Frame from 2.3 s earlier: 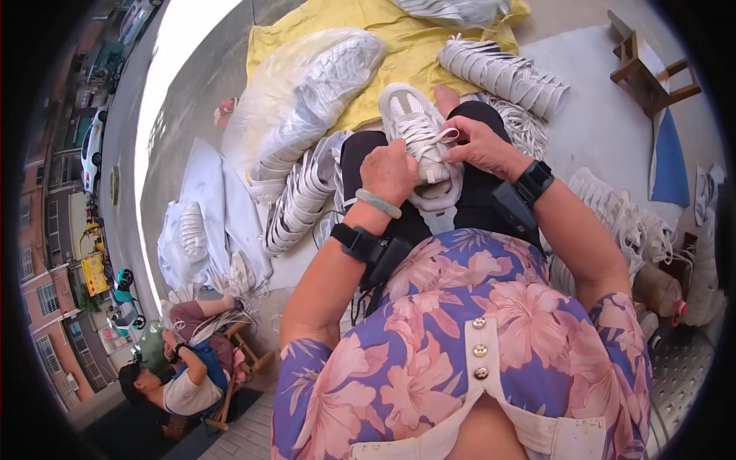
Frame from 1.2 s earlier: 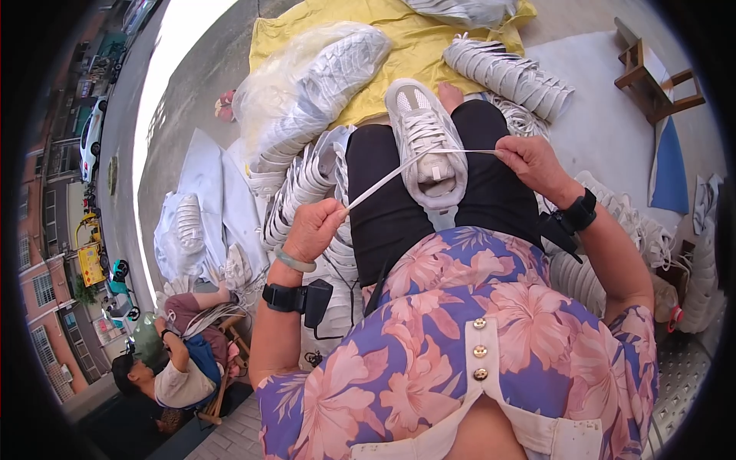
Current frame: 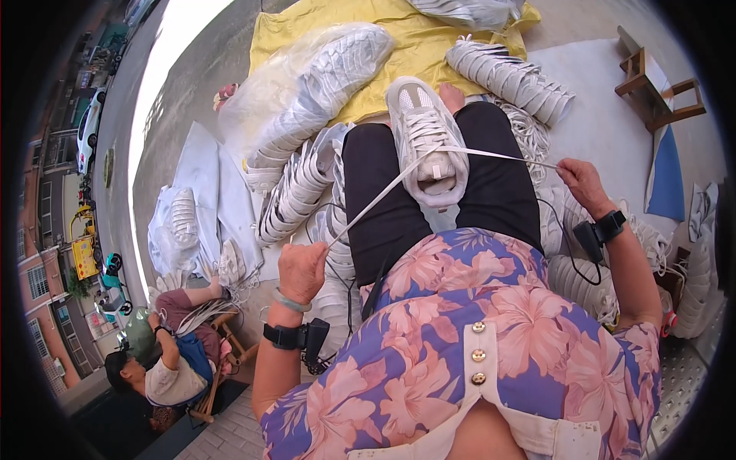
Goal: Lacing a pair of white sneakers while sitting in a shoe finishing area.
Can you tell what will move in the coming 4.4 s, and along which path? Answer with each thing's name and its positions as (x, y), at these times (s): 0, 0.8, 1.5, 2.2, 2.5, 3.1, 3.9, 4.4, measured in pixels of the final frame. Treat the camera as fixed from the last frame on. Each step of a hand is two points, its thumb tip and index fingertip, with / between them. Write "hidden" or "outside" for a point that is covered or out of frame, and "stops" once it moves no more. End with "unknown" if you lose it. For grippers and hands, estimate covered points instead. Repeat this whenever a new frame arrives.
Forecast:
white shoelace: (428, 139) (427, 138) (428, 134) (434, 133) (434, 132) (436, 131) (434, 123) (433, 125)
left hand: (326, 251)/(325, 252) (262, 248)/(260, 251) (404, 159)/(407, 165) (395, 144)/(401, 151) (405, 151)/(406, 154) (413, 148)/(413, 151) (416, 133)/(410, 140) (436, 166)/(418, 139)
right hand: (560, 171)/(564, 172) (620, 166)/(622, 169) (459, 148)/(458, 157) (465, 131)/(467, 129) (464, 138)/(466, 139) (463, 153)/(477, 143) (454, 154)/(463, 130) (461, 153)/(462, 137)

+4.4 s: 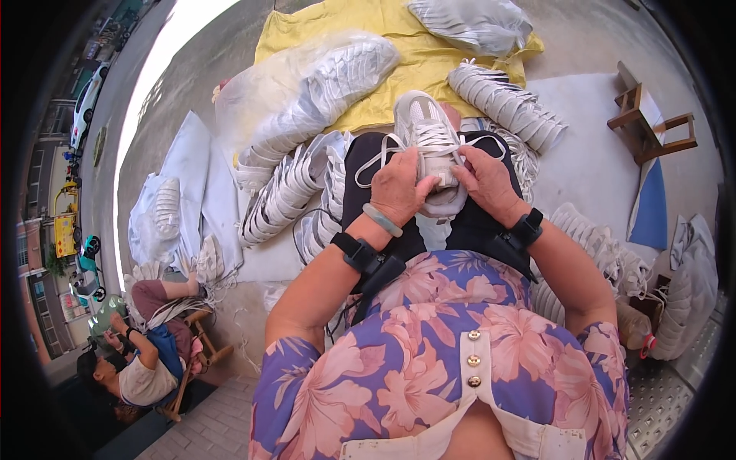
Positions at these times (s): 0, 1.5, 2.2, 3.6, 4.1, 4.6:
white laced sneaker upper: (431, 149) (431, 129) (427, 132) (428, 152) stops
left hand: (433, 179)/(419, 152) (444, 159)/(443, 155) (425, 152)/(425, 144) (353, 175)/(344, 168) (390, 141)/(395, 147) (399, 149)/(396, 147)
right hand: (458, 169)/(461, 154) (460, 174)/(462, 155) (431, 152)/(434, 146) (463, 159)/(465, 146) (462, 136)/(459, 148) (471, 197)/(476, 198)

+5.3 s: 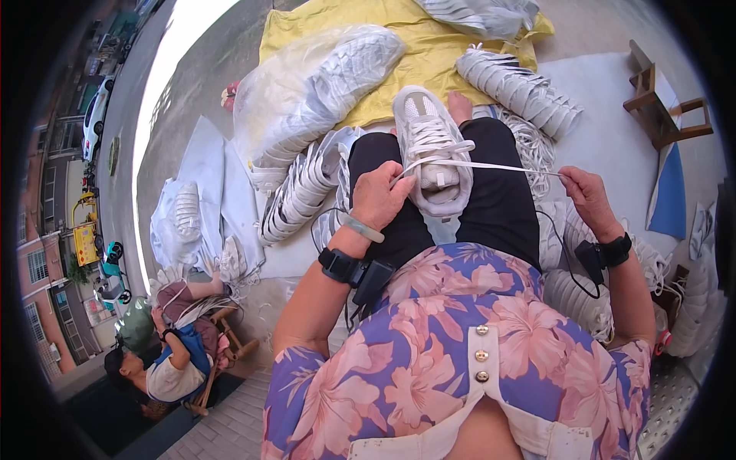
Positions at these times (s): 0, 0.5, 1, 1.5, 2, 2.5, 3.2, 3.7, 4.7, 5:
left hand: (410, 178)/(401, 178) (334, 205)/(332, 205) (379, 205)/(382, 215) (446, 189)/(447, 193) (452, 186)/(458, 178) (455, 183)/(458, 163) (456, 185)/(458, 164) (362, 120)/(370, 117) (411, 150)/(407, 150) (408, 153)/(405, 149)
right hand: (563, 179)/(562, 176) (580, 179)/(582, 179) (514, 187)/(515, 196) (481, 182)/(478, 196) (480, 160)/(480, 171) (473, 144)/(474, 156) (465, 147)/(469, 157) (458, 159)/(470, 169) (435, 172)/(430, 176) (435, 173)/(428, 172)

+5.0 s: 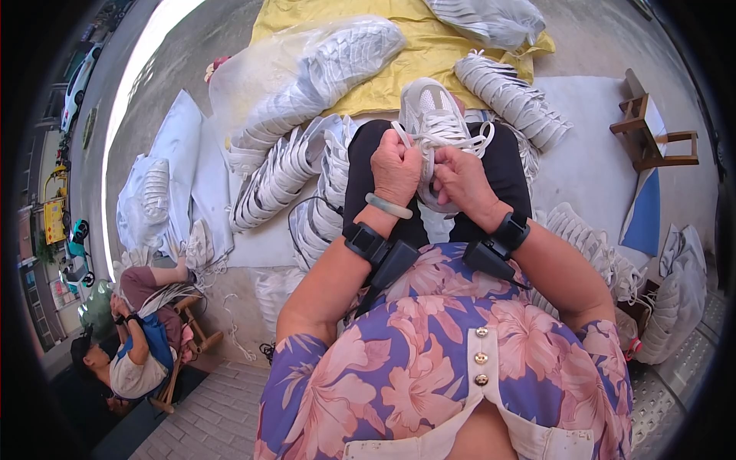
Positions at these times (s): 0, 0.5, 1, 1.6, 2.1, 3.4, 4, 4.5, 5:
left hand: (412, 146)/(409, 142) (410, 147)/(406, 141) (409, 150)/(406, 142) (420, 152)/(416, 144) (424, 145)/(425, 145) (447, 160)/(446, 156) (426, 179)/(419, 181) (376, 206)/(376, 209) (372, 196)/(372, 203)
right hand: (437, 170)/(430, 168) (437, 168)/(429, 165) (437, 168)/(429, 164) (439, 169)/(429, 161) (438, 169)/(434, 174) (458, 171)/(462, 163) (461, 172)/(468, 152) (476, 156)/(470, 153) (474, 151)/(471, 153)

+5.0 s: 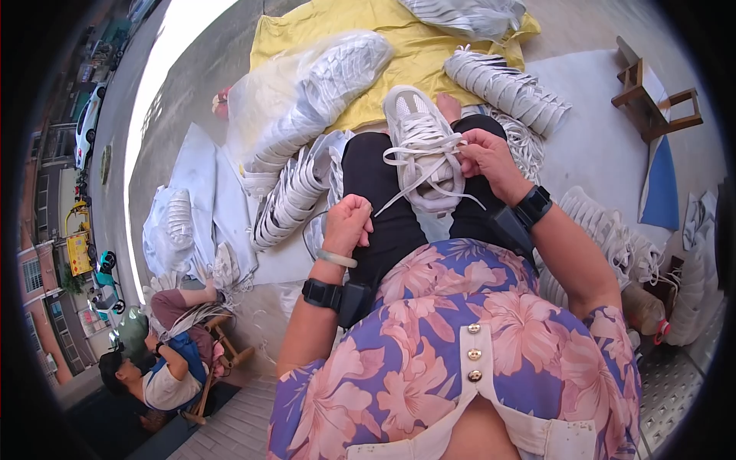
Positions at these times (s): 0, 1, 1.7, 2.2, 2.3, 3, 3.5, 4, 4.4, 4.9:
white laced sneaker upper: (423, 149) (424, 148) (419, 147) (415, 155) (418, 155) (445, 143) (486, 117) (510, 125) (519, 132) (507, 135)
white shoelace: (423, 146) (424, 145) (418, 158) (425, 168) (428, 169) (472, 134) (518, 112) (540, 114) (550, 124) (542, 126)
white unlaced sneaker upper: hidden hidden hidden hidden hidden (389, 141) (416, 146) (418, 143) (422, 154) (421, 167)
stack of white sneaker uppers: hidden hidden hidden hidden hidden (404, 182) (441, 188) (438, 186) (436, 198) (427, 214)
right hand: (459, 147)/(457, 150) (474, 129)/(467, 148) (446, 183)/(453, 145) (460, 182)/(448, 152) (463, 180)/(451, 149) (494, 151)/(490, 154) (531, 139)/(517, 149) (538, 147)/(525, 151) (549, 155)/(533, 159) (545, 154)/(538, 172)

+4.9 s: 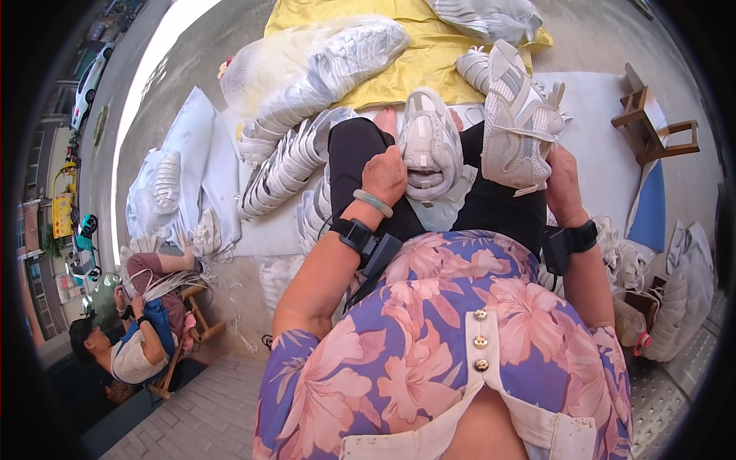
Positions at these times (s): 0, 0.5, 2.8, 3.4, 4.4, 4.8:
white laced sneaker upper: (516, 120) (542, 137) hidden hidden hidden hidden
white shoelace: (550, 115) (589, 169) hidden hidden hidden hidden
white unlaced sneaker upper: (429, 140) (423, 78) (431, 134) (428, 158) (406, 166) (407, 165)
stack of white sneaker uppers: (430, 186) (432, 153) (433, 191) (441, 131) (408, 129) (414, 123)
left hand: (403, 158)/(397, 159) (381, 74)/(387, 90) (405, 160)/(395, 161) (391, 181)/(391, 176) (384, 197)/(381, 182) (386, 188)/(382, 179)
right hand: (550, 140)/(542, 157) (555, 169)/(551, 153) (450, 171)/(459, 146) (461, 178)/(462, 159) (511, 171)/(510, 169) (521, 168)/(520, 165)

